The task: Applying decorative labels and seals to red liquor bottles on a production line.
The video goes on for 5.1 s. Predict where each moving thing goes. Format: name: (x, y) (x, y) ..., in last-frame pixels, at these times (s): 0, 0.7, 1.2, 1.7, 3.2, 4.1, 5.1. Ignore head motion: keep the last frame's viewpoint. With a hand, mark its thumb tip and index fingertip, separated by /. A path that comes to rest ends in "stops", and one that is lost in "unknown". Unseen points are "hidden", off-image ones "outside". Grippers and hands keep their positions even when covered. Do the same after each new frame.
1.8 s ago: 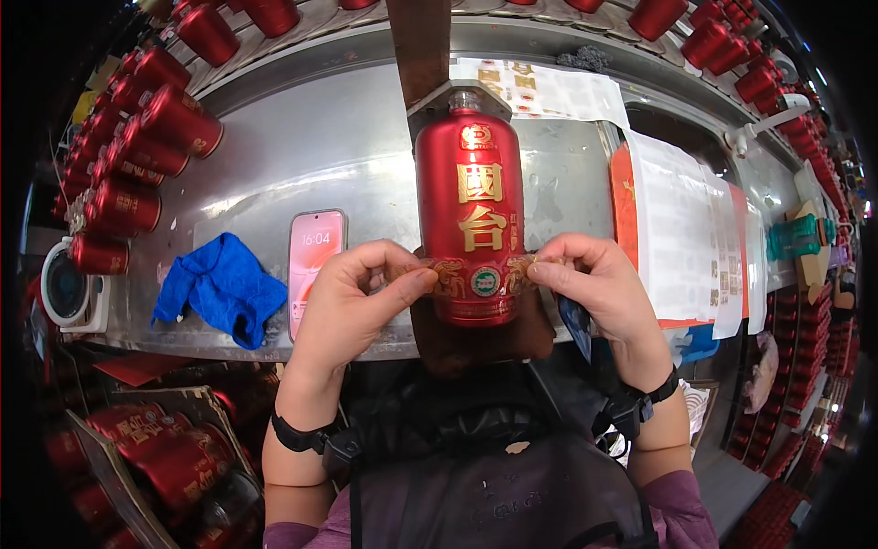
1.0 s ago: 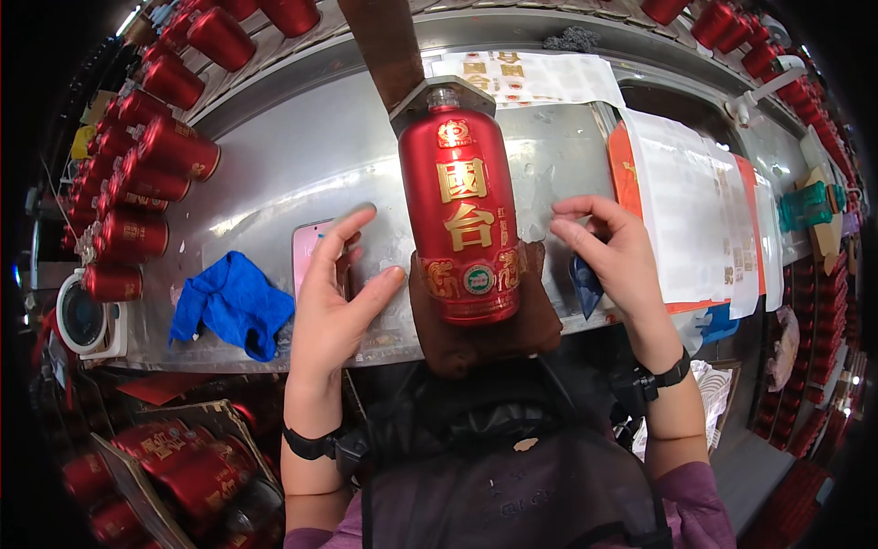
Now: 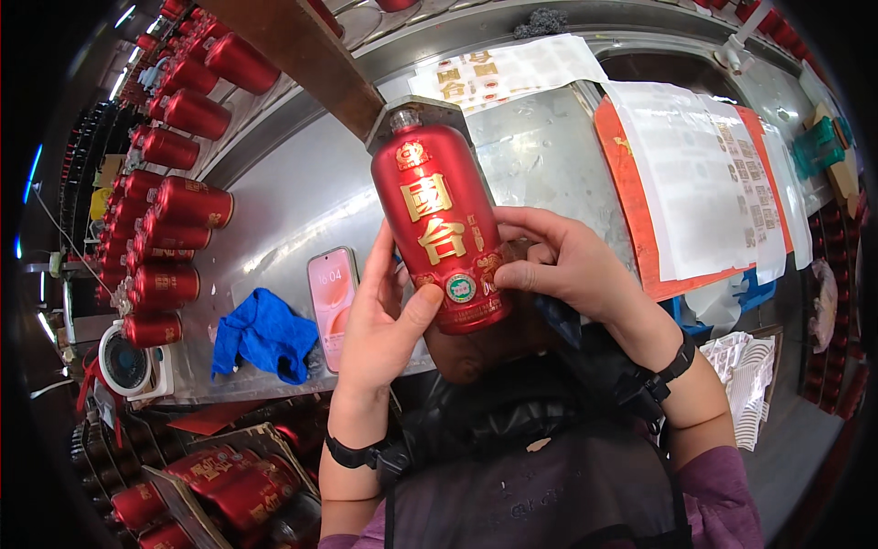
gold dragon label with green seal: (460, 285) (460, 284) (464, 286) (449, 287) (430, 287) (436, 286) (482, 277)
dark blue scraper: (558, 320) (555, 317) (559, 325) (555, 325) (512, 251) (553, 219) (538, 189)
left hand: (445, 288)/(401, 214) (459, 284)/(406, 211) (447, 310)/(409, 243) (483, 320)/(378, 228) (465, 297)/(390, 207) (484, 345)/(377, 211) (476, 311)/(385, 218)
right hand: (498, 273)/(486, 218) (493, 268)/(481, 218) (493, 286)/(491, 221) (500, 286)/(492, 219) (524, 256)/(512, 200) (552, 229)/(544, 208) (545, 202)/(530, 170)

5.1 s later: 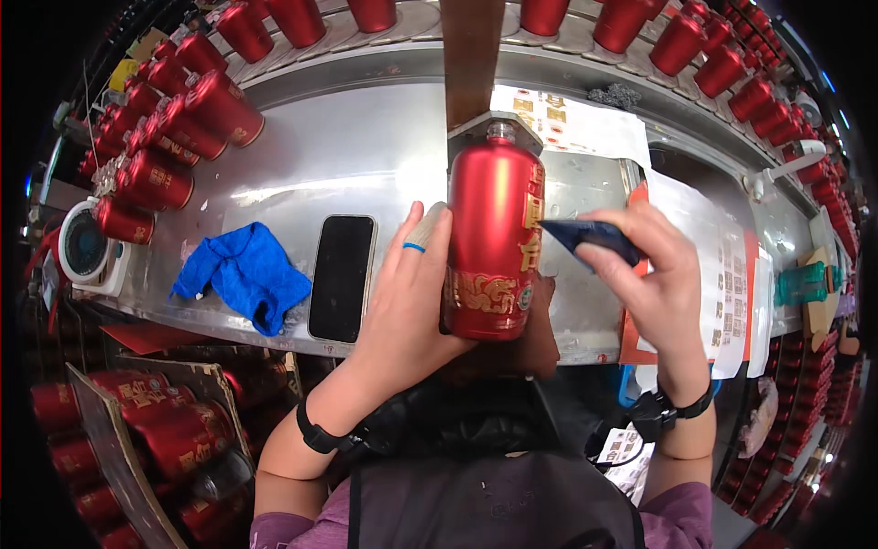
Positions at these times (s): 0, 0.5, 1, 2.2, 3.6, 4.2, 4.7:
dark blue scraper: (590, 240) (610, 284) (503, 361) (497, 353) (561, 272) (570, 307) (529, 335)
left hand: (484, 322)/(446, 208) (488, 296)/(462, 218) (500, 339)/(465, 213) (526, 339)/(452, 205) (517, 351)/(454, 214) (519, 339)/(466, 209) (514, 342)/(456, 211)
right hand: (590, 253)/(591, 223) (604, 299)/(610, 271) (530, 390)/(496, 357) (524, 367)/(494, 337) (565, 304)/(546, 278) (568, 328)/(556, 298) (568, 331)/(543, 308)

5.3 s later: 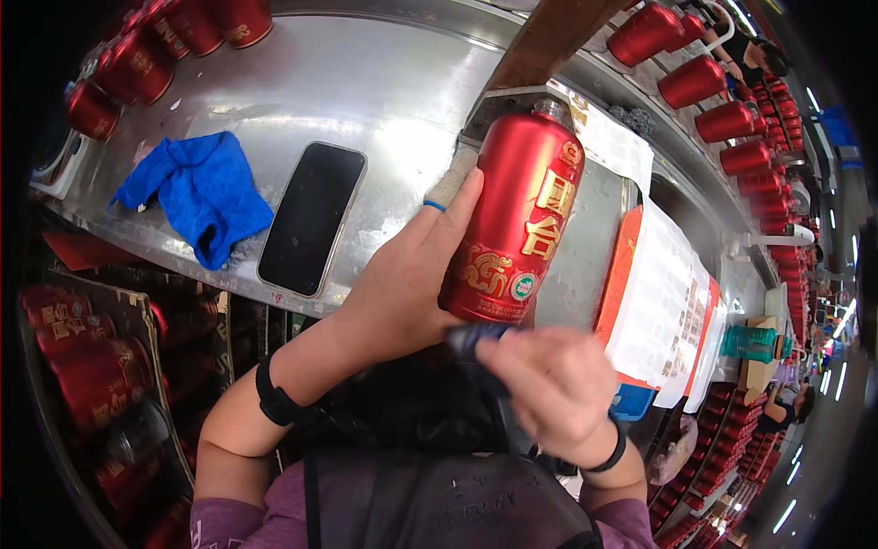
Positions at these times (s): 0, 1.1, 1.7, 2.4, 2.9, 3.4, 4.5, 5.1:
red liquor bottle: (514, 213) (518, 216) (517, 217) (516, 213) (507, 213) (504, 209) (490, 203) (500, 208)
gold dragon label with green seal: (508, 281) (511, 281) (502, 275) (511, 279) (479, 273) (471, 267) (457, 256) (472, 272)
dark blue scraper: (477, 350) (604, 268) (539, 302) (503, 330) (577, 279) (549, 270) (594, 261) (618, 234)
left hand: (489, 318)/(474, 166) (494, 317)/(472, 170) (492, 321)/(469, 166) (481, 318)/(468, 174) (467, 324)/(461, 184) (464, 312)/(476, 183) (450, 306)/(467, 200) (448, 306)/(474, 191)
right hand: (508, 375)/(498, 344) (572, 294)/(580, 268) (548, 328)/(539, 298) (534, 332)/(526, 300) (564, 288)/(571, 270) (545, 281)/(555, 258) (577, 273)/(584, 254) (545, 289)/(545, 268)

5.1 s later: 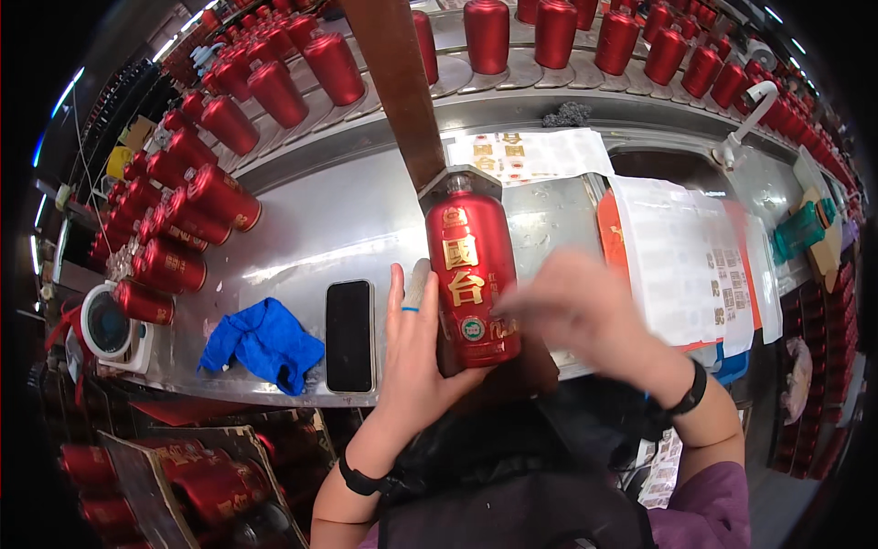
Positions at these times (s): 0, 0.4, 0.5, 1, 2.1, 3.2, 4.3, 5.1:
gold dragon label with green seal: (473, 328) (472, 322) (468, 326) (470, 335) (477, 331) (473, 326) (490, 315) (473, 312)
dark blue scraper: (573, 237) (574, 218) (560, 247) (542, 185) (537, 304) (575, 246) (765, 348) hidden
left hand: (475, 360)/(439, 273) (463, 357)/(451, 286) (471, 361)/(469, 295) (475, 370)/(475, 296) (489, 366)/(438, 267) (478, 357)/(423, 271) (455, 356)/(431, 278) (446, 348)/(416, 274)
right hand: (525, 316)/(513, 301) (572, 230)/(576, 205) (556, 260)/(560, 235) (553, 197)/(549, 172) (527, 249)/(514, 264) (550, 274)/(547, 249) (781, 309)/(764, 326) (771, 330)/(769, 333)

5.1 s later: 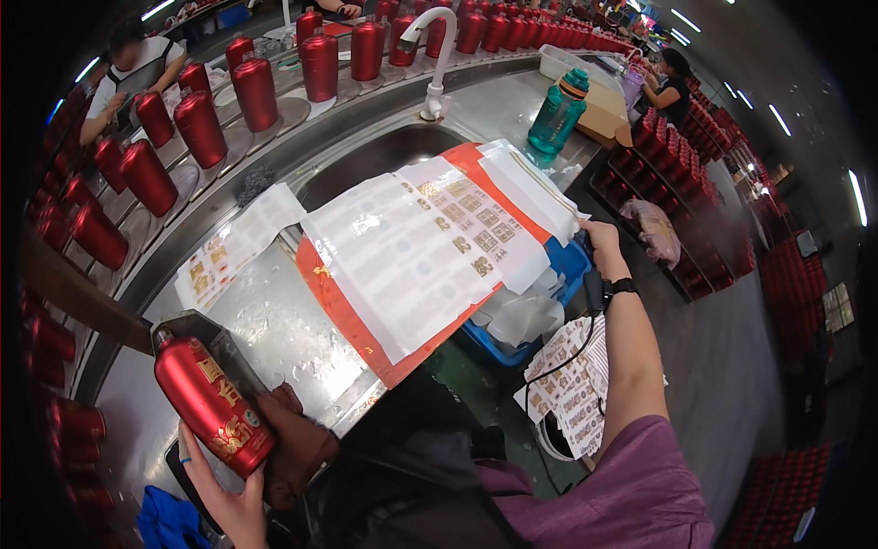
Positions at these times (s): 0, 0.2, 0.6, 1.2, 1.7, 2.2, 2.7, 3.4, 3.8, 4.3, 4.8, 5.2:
thin gold strip: (547, 189) (545, 187) (515, 221) (419, 329) (288, 475) (286, 440) (287, 439) (288, 439) (287, 438) (292, 434) (285, 440) (282, 445)
left hand: (251, 466)/(185, 428) (259, 474)/(186, 435) (310, 515)/(244, 464) (312, 500)/(294, 491) (278, 495)/(266, 485) (270, 469)/(262, 468) (268, 467)/(258, 468) (267, 465)/(257, 466) (265, 465)/(258, 468) (259, 459)/(234, 446) (270, 482)/(243, 464) (295, 482)/(286, 464)
right hand: (578, 222)/(579, 224) (587, 215)/(590, 218) (447, 334)/(447, 326) (324, 496)/(279, 460) (295, 481)/(289, 472) (286, 438)/(301, 433) (290, 438)/(300, 431) (292, 431)/(303, 428) stops

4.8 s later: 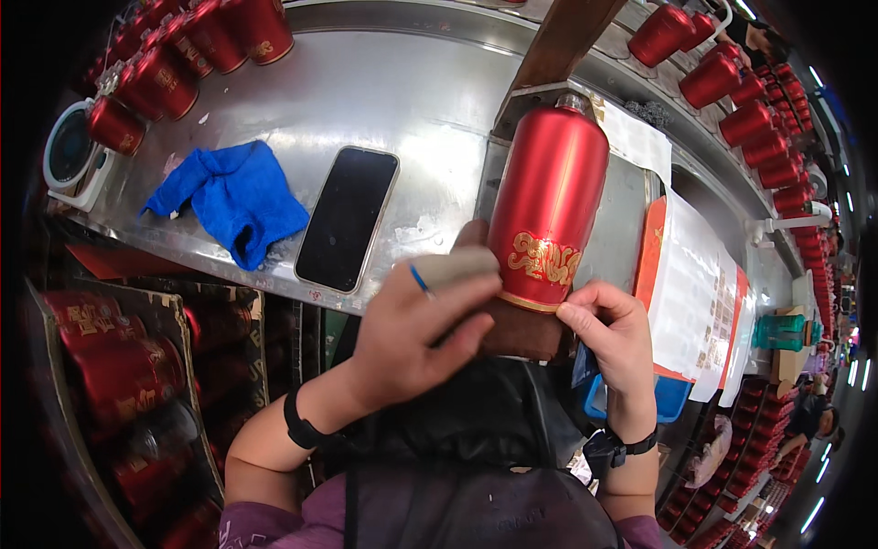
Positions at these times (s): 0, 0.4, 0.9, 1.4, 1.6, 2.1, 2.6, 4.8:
red liquor bottle: (549, 203) (541, 199) (545, 189) (535, 203) stops
gold dragon label with green seal: (543, 258) (534, 261) (527, 251) (540, 265) (535, 265) (534, 264) (528, 263) (518, 256)
thin gold strip: (528, 303) (524, 304) (518, 304) (512, 304) (509, 306) (513, 305) (502, 303) (504, 305)
left hand: (481, 320)/(489, 279) (495, 345)/(525, 329) (512, 321)/(555, 281) (493, 304)/(520, 218) (489, 307)/(505, 214) (489, 306)/(495, 211) (467, 331)/(479, 283) (484, 305)/(504, 232)

